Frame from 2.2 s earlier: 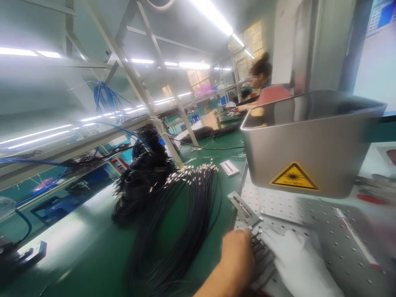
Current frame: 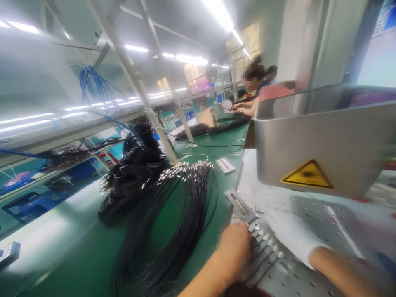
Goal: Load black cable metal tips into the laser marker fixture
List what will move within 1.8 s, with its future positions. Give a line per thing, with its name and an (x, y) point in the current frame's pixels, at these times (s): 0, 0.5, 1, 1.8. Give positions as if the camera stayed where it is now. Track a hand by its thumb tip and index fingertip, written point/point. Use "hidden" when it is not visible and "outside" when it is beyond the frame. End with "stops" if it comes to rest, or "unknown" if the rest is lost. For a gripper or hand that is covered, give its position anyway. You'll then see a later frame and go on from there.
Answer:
bunch of black cables with metal tips: (261, 254) (269, 255) (263, 243) (263, 257)
left hand: (248, 239)/(246, 237) (265, 258)/(265, 254) (286, 287)/(285, 266) (251, 245)/(249, 241)

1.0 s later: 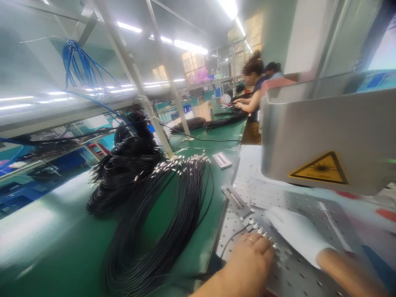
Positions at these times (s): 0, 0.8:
bunch of black cables with metal tips: (255, 234) (255, 247)
left hand: (276, 275)/(275, 255) (244, 236)/(242, 232)

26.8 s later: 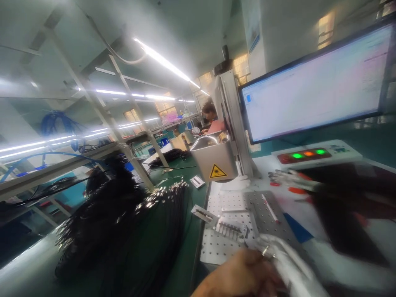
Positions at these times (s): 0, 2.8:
bunch of black cables with metal tips: (263, 262) outside
left hand: (278, 264)/(275, 286) outside

